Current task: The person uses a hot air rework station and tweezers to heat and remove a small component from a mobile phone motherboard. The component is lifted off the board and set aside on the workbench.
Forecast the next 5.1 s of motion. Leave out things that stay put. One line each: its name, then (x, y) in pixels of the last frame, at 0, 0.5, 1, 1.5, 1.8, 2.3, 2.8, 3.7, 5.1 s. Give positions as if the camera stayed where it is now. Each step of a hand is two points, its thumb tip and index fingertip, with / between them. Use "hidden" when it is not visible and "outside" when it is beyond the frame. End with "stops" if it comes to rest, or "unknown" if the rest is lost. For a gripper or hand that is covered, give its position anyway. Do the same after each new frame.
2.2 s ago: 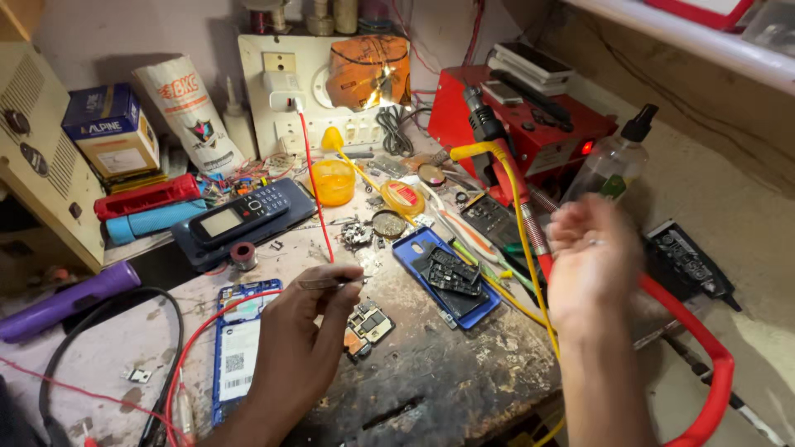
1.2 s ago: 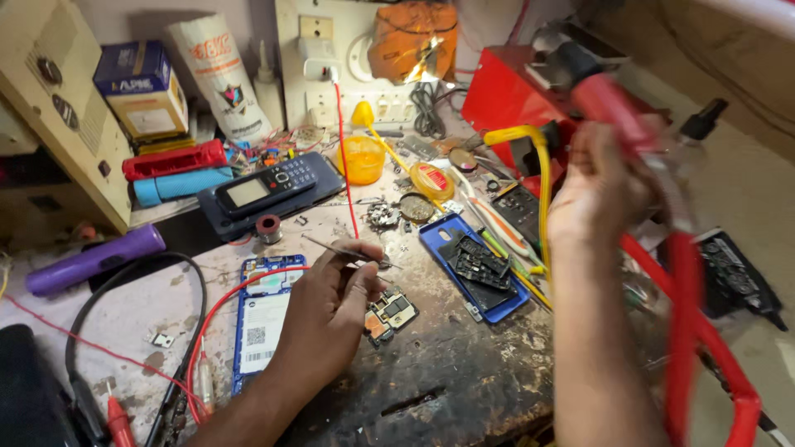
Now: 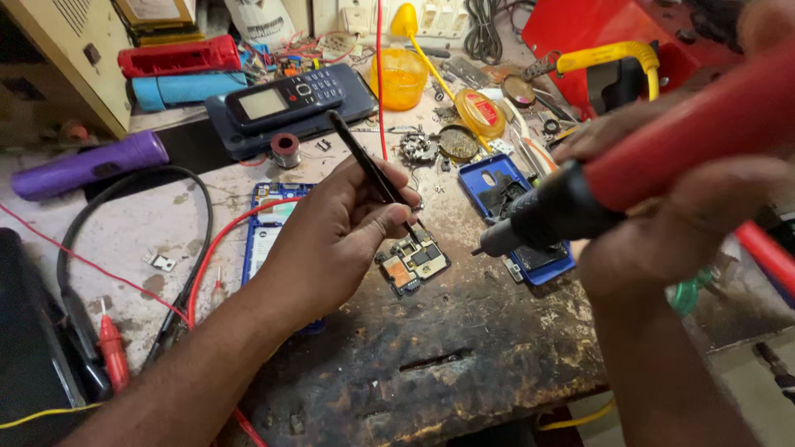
red and black hot air gun: (640, 168) (573, 129) (556, 132) (546, 141) (545, 149) (519, 156) (501, 157) (489, 161) (482, 160)
black tweezers: (374, 175) (381, 193) (363, 191) (360, 217) (360, 218) (366, 235) (368, 242) (372, 246) (371, 253)
left hand: (404, 210)/(406, 190) (409, 223)/(409, 214) (390, 224)/(397, 209) (389, 250)/(389, 234) (388, 255)/(389, 238) (387, 265)/(387, 250) (391, 269)/(391, 256) (390, 273)/(390, 263) (390, 278)/(390, 268)
right hand: (754, 170)/(648, 132) (610, 134)/(624, 54) (572, 146)/(613, 70) (565, 160)/(601, 84) (562, 168)/(595, 92) (533, 170)/(572, 100) (511, 173)/(551, 104) (497, 175)/(522, 113) (492, 170)/(521, 107)

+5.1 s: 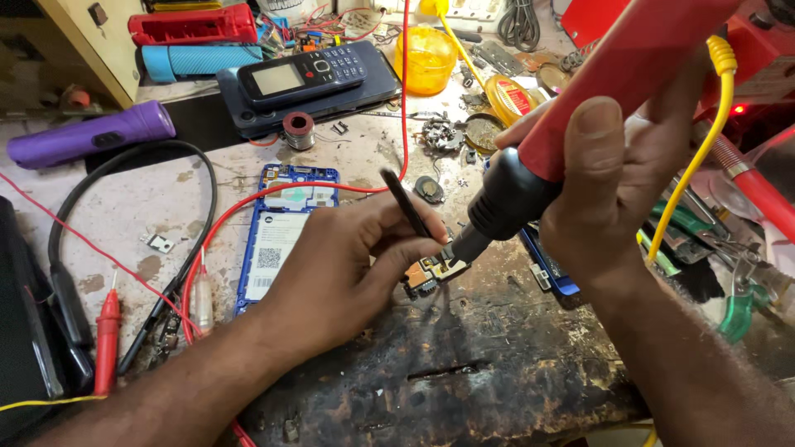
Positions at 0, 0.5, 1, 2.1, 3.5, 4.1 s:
black tweezers: (411, 216) (401, 198) (396, 186) (405, 196) (410, 202) (416, 224)
left hand: (430, 249)/(431, 236) (423, 233)/(425, 221) (418, 226)/(416, 211) (426, 229)/(428, 214) (433, 238)/(432, 221) (435, 253)/(440, 239)
right hand: (594, 130)/(647, 46) (582, 137)/(631, 46) (579, 154)/(646, 63) (578, 115)/(597, 58) (583, 115)/(633, 32) (579, 113)/(627, 33)

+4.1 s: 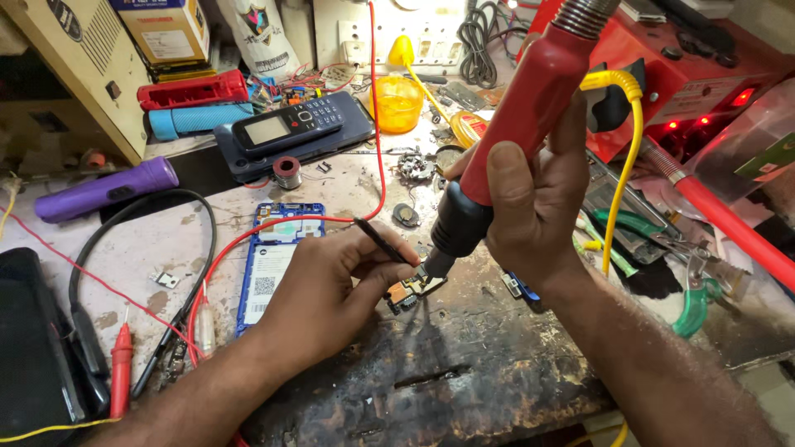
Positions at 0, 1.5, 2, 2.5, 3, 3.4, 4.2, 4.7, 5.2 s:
black tweezers: (386, 247) (379, 245) (380, 245) (378, 242) (374, 236) (371, 231) (373, 236) (366, 227) (362, 225)
left hand: (405, 271)/(409, 259) (406, 269)/(404, 261) (405, 269)/(404, 263) (401, 267)/(400, 261) (396, 260)/(395, 253) (392, 257)/(391, 243) (396, 261)/(395, 249) (390, 252)/(389, 239) (382, 247)/(381, 237)
right hand: (497, 148)/(531, 83) (512, 151)/(561, 70) (520, 154)/(571, 69) (513, 149)/(559, 72) (499, 152)/(554, 75) (499, 157)/(556, 78) (493, 159)/(543, 81) stops

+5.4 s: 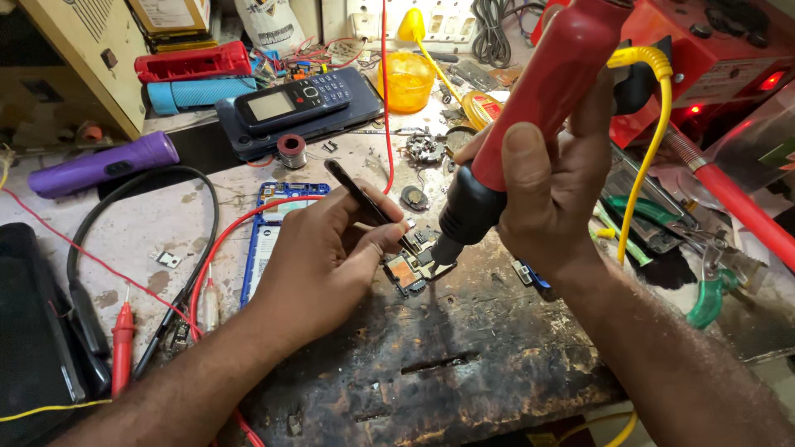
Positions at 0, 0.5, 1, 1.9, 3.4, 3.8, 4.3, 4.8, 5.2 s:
right hand: (516, 137)/(569, 56) (519, 134)/(569, 53) (513, 132)/(564, 54) (510, 136)/(561, 59) (511, 141)/(550, 65) stops

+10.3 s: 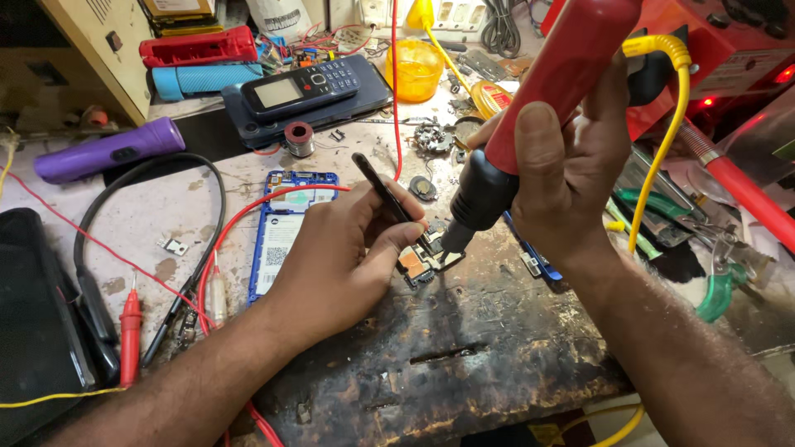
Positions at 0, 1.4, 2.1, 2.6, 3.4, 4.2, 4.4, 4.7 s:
right hand: (529, 116)/(558, 53) (529, 117)/(560, 52) (536, 109)/(576, 43) (532, 114)/(563, 53) (524, 120)/(550, 59) (524, 123)/(549, 61) (523, 119)/(555, 56) (524, 113)/(557, 49)

